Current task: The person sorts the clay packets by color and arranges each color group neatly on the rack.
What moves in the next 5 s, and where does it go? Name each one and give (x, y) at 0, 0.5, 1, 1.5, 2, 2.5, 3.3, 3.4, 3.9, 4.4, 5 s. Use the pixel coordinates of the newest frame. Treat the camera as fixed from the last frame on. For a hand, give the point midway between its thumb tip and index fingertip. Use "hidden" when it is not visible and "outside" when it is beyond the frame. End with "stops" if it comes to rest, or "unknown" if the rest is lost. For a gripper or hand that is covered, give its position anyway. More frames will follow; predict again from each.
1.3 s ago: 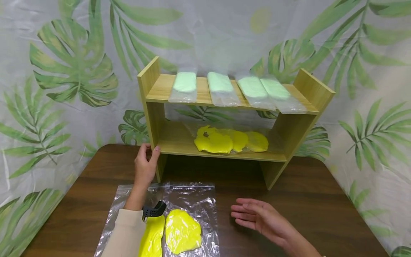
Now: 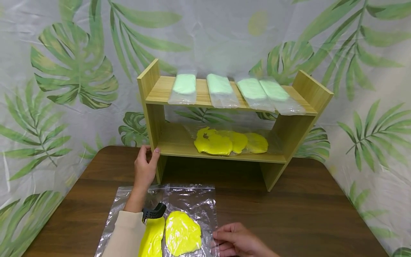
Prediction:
bag of round yellow clay: (184, 232) (191, 233) (197, 234) (201, 237) (204, 235) (202, 236) (205, 221) (206, 219) (209, 215) (212, 197) (212, 158)
right hand: (216, 235) (221, 236) (222, 229) (216, 233) (216, 234) (214, 229) (219, 213) (220, 211) (225, 206) (229, 187) (226, 155)

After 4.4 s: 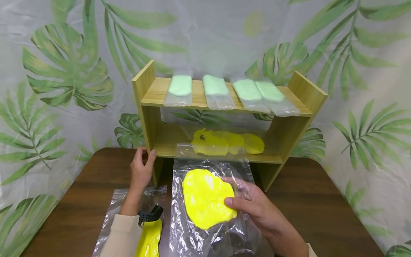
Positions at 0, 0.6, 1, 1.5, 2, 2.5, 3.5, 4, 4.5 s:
bag of round yellow clay: (208, 198) (208, 159) (199, 146) (194, 138) (191, 133) (188, 135) (190, 138) stops
right hand: (226, 189) (223, 156) (219, 148) (207, 132) (202, 129) (201, 132) (216, 131) (221, 136) (226, 148)

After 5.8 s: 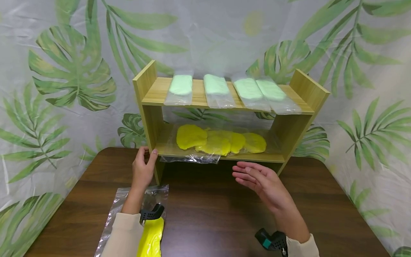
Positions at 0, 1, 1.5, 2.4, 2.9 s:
right hand: (244, 165) (297, 153) (293, 151) (285, 153) (285, 153)

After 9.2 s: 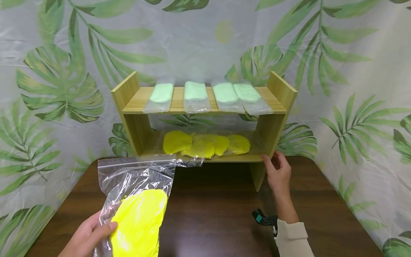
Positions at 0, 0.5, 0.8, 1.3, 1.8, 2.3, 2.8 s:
bag of oblong yellow clay: (137, 223) (155, 187) (163, 174) (165, 156) (165, 149) (164, 137) hidden
left hand: (123, 215) (144, 177) (154, 163) (158, 148) (154, 137) (152, 125) unknown

